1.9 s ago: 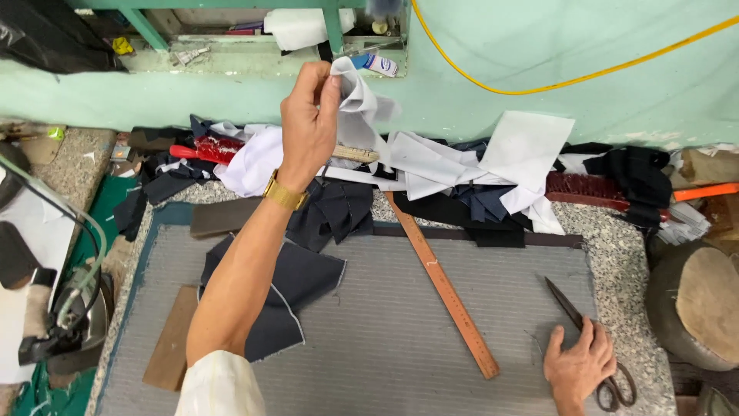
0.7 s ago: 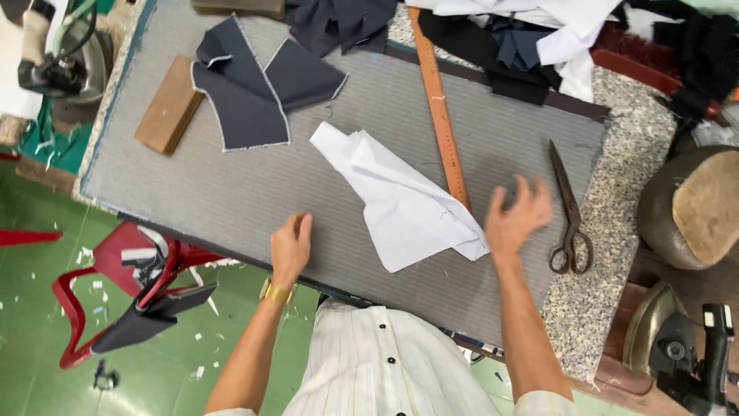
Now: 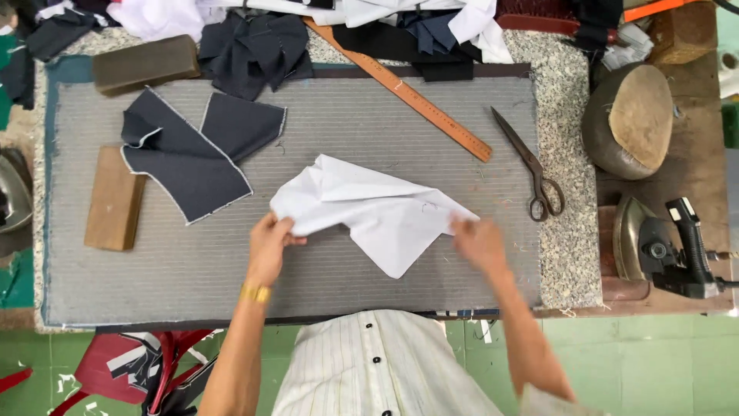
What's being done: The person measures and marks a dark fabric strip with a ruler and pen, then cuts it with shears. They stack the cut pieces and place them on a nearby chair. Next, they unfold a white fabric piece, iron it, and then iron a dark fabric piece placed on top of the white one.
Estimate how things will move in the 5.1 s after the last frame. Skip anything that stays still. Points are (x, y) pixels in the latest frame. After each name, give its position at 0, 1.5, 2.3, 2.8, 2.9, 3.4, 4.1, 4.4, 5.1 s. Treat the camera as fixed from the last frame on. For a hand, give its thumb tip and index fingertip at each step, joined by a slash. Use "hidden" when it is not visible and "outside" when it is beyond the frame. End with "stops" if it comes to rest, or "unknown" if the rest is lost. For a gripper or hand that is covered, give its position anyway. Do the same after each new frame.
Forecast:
white fabric piece: (375, 210) (384, 192) (383, 207) (383, 207) (383, 207) (383, 207) (383, 207) (383, 207) (377, 213)
left hand: (293, 218)/(292, 214) (320, 251)/(320, 250) (356, 241)/(346, 209) (361, 253)/(352, 214) (362, 256)/(352, 217) (363, 246)/(355, 209) (371, 241)/(367, 206) (334, 213)/(328, 184) (314, 151)/(313, 125)
right hand: (450, 215)/(452, 231) (449, 254)/(466, 229) (490, 197)/(490, 195) (415, 246)/(446, 223) (415, 252)/(448, 229) (404, 247)/(427, 219) (396, 231)/(406, 201) (389, 233)/(400, 203) (447, 158)/(438, 142)

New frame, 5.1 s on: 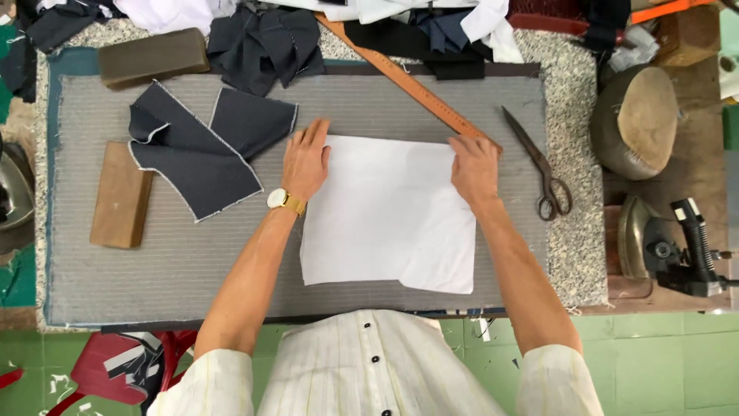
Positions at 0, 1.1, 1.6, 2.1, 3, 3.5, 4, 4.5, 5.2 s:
left hand: (327, 149)/(327, 123) (355, 233)/(347, 206) (365, 227)/(361, 196) (352, 225)/(341, 196) (350, 223)/(343, 192) (327, 212)/(315, 212) (318, 215)/(314, 213) (319, 216)/(312, 220) (322, 224)/(314, 231)
right hand: (458, 157)/(450, 141) (435, 187)/(450, 163) (405, 216)/(422, 188) (406, 216)/(422, 188) (363, 163)/(357, 148) (348, 208)/(346, 183) (351, 207)/(351, 180) (354, 206)/(351, 182) (329, 227)/(339, 184)

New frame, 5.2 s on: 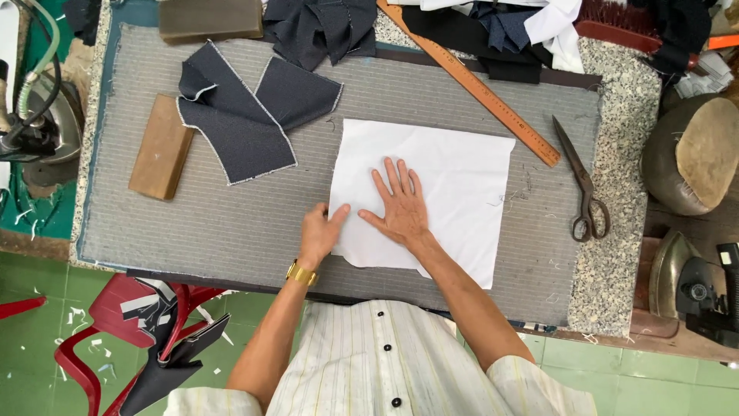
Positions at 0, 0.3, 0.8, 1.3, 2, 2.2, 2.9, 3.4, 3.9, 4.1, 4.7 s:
steam iron with black handle: (696, 287) (696, 287) (696, 287) (696, 287) (705, 293) (705, 292) (568, 292) (360, 208) (476, 180) (515, 186) (345, 224)
left hand: (350, 208)/(340, 214) (338, 235)/(328, 225) (381, 200)/(382, 172) (391, 208)/(390, 176) (353, 226)/(339, 205) (293, 250)/(274, 239) (257, 227)/(245, 218) stops
right hand: (357, 213)/(373, 171) (355, 215)/(372, 172) (395, 208)/(408, 179) (523, 233)/(547, 216) (714, 272)/outside (709, 265)/(722, 276) (553, 264)/(575, 259) (314, 191)/(339, 186) (454, 147)/(477, 149) (504, 143)/(523, 158) (293, 214)/(316, 208)

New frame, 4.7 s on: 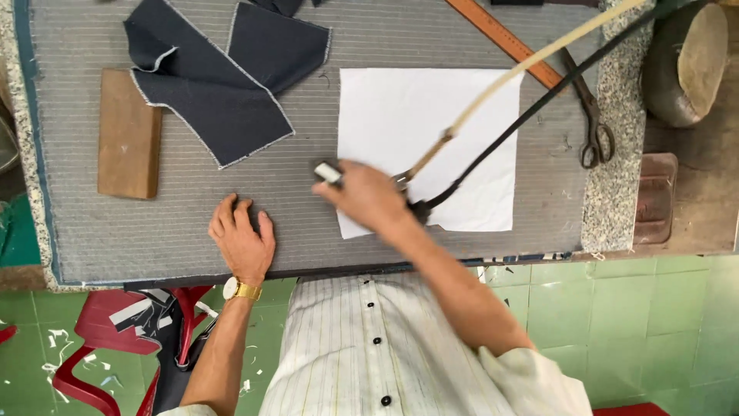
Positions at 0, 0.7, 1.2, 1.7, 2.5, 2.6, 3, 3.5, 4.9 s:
steam iron with black handle: (369, 194) (539, 194) (396, 212) (421, 145) (595, 257) (621, 264) (728, 219) (705, 196) (708, 196)
dark fabric piece with stitched edges and chalk X: (210, 90) (210, 90) (210, 90) (210, 90) (203, 91) (206, 106) (289, 158) (619, 170) (440, 162)
left hand: (262, 213)/(250, 203) (264, 215)/(253, 204) (262, 216)/(250, 205) (241, 190)/(225, 186) (192, 142)/(191, 146) (170, 148)/(173, 154) (253, 168)/(251, 172) (503, 174)/(491, 179) (350, 169)/(348, 173)
right hand: (319, 193)/(336, 182) (529, 156)/(549, 166) (355, 207)/(379, 192) (388, 110)/(410, 105) (587, 226)/(582, 227) (618, 231)/(614, 239) outside/(738, 207) outside (510, 189)/(512, 192)

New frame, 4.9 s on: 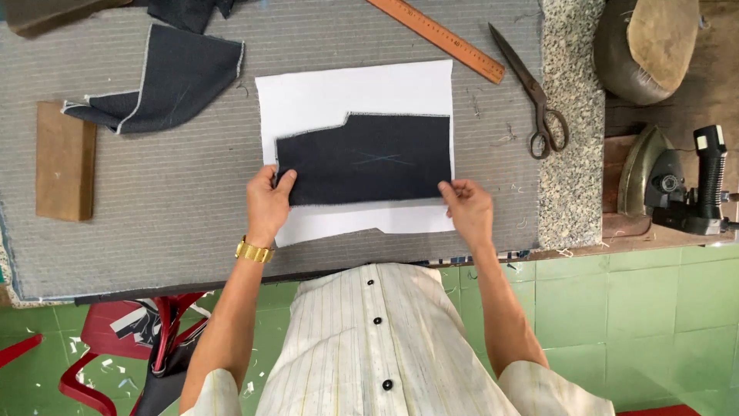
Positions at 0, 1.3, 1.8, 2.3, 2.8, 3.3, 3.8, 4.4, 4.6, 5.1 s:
dark fabric piece with stitched edges and chalk X: (365, 161) (362, 176) stops
left hand: (284, 172)/(283, 177) (290, 210)/(283, 212) (292, 209)/(286, 213) (292, 210)/(286, 215) (292, 210)/(286, 215) (291, 208)/(286, 214) (291, 209)/(285, 215) (279, 198)/(256, 183) (325, 186)/(300, 151) (348, 189)/(325, 146)
right hand: (443, 184)/(448, 187) (439, 208)/(444, 212) (441, 206)/(444, 211) (443, 204)/(445, 210) (442, 205)/(446, 210) (441, 207)/(445, 210) (440, 206)/(445, 210) (451, 189)/(468, 174) (392, 174)/(409, 139) (448, 154)/(461, 126)

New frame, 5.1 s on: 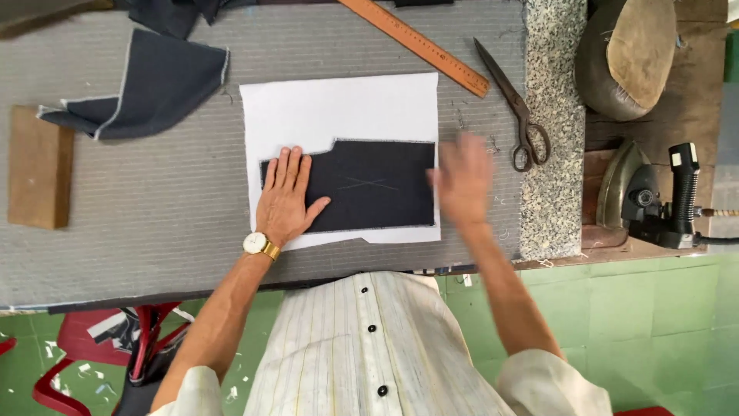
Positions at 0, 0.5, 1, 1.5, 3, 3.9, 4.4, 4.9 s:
steam iron with black handle: (648, 196) (649, 195) (650, 210) (507, 225) (331, 193) (350, 202) (429, 187) (265, 209)
left hand: (332, 200)/(309, 157) (332, 198)/(310, 154) (331, 199)/(309, 154) (330, 199)/(308, 154) (258, 186)/(239, 159) (184, 200)/(172, 186) (189, 200)/(172, 187) (179, 201)/(170, 187)
right hand: (432, 166)/(445, 139) (660, 176)/(703, 153) (663, 178)/(674, 178) (484, 196)/(522, 180) (288, 169)/(312, 157) (321, 191)/(339, 172) (406, 154)/(428, 159) (204, 220)/(226, 201)

